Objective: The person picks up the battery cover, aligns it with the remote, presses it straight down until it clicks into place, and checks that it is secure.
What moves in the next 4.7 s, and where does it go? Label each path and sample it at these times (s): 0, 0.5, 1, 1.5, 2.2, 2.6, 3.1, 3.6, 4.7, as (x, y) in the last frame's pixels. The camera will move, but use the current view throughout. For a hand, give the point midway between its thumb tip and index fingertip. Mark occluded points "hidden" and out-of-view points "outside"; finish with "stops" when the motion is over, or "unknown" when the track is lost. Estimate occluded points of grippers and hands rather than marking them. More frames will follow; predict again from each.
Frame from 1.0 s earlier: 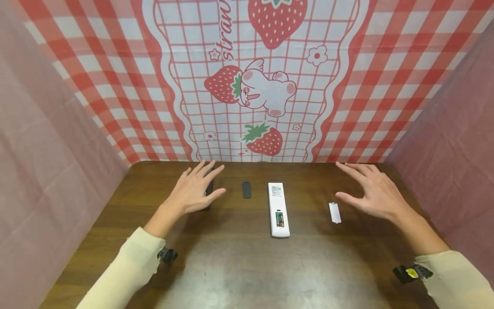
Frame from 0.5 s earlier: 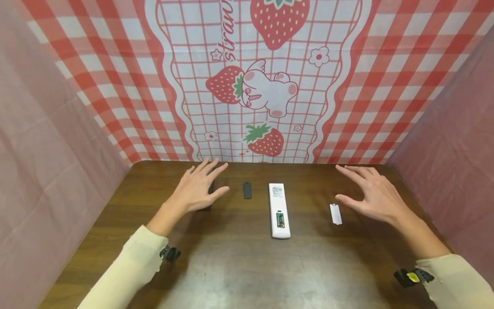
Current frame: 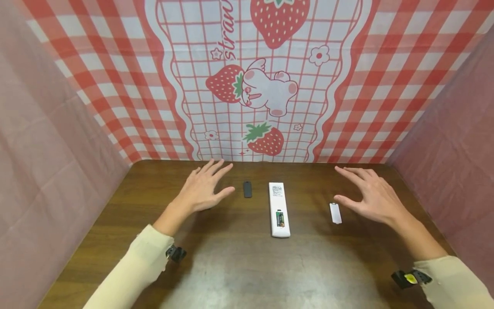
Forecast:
left hand: (238, 176) (244, 177) (248, 177) (252, 178) (259, 176) (263, 177) (269, 178) (271, 177) (276, 176)
right hand: (339, 183) (336, 186) (335, 187) (332, 189) (330, 191) stops

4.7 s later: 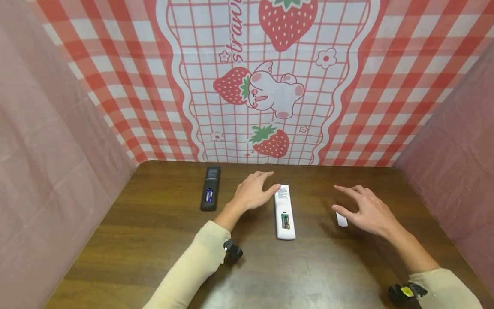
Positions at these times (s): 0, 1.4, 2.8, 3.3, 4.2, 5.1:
left hand: (281, 177) (288, 184) (289, 190) stops
right hand: (337, 197) (337, 206) (339, 209) (341, 210) stops

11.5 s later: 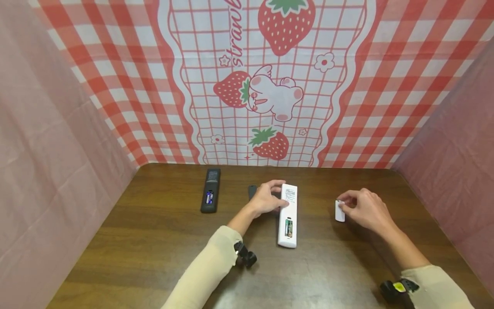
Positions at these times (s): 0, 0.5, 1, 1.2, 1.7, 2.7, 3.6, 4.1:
white remote control: (289, 215) (287, 212) (286, 210) (286, 209) (287, 209) (284, 204) (277, 195) (271, 193)
white battery cover: (340, 211) (339, 210) (339, 210) (339, 210) (339, 210) (340, 207) (338, 200) (334, 197)
left hand: (291, 192) (289, 190) (287, 189) (288, 189) (288, 187) (285, 182) (278, 175) (272, 173)
right hand: (342, 203) (342, 203) (342, 203) (342, 203) (342, 203) (342, 200) (342, 193) (337, 189)

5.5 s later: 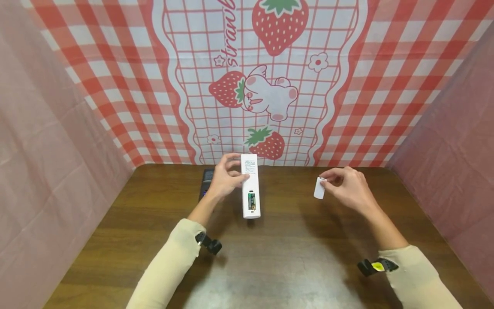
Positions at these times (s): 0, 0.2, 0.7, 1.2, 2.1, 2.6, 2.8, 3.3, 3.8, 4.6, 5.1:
white remote control: (250, 186) (250, 186) (249, 186) (251, 186) (254, 186) (256, 184) (257, 184) (259, 184) (261, 184) stops
white battery cover: (320, 188) (318, 188) (313, 188) (309, 187) (302, 187) (298, 187) (295, 187) (292, 190) (285, 192) (278, 193) (275, 194)
left hand: (249, 166) (248, 166) (247, 166) (249, 166) (252, 166) (254, 165) (255, 164) (257, 165) (259, 165) stops
right hand: (325, 180) (323, 179) (319, 179) (315, 178) (308, 178) (304, 179) (302, 179) (298, 181) (292, 184) (284, 184) (281, 185)

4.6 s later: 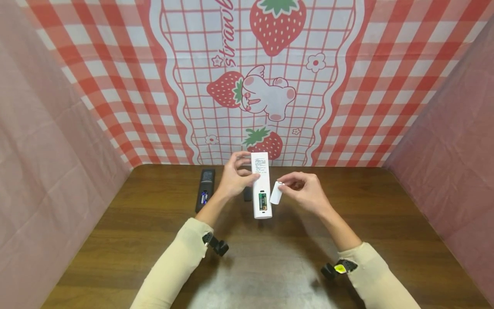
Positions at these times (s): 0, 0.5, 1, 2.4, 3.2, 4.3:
white battery cover: (276, 193) (273, 194) (269, 197) (266, 202) stops
right hand: (283, 184) (279, 185) (275, 187) (272, 193) (271, 194) (279, 175)

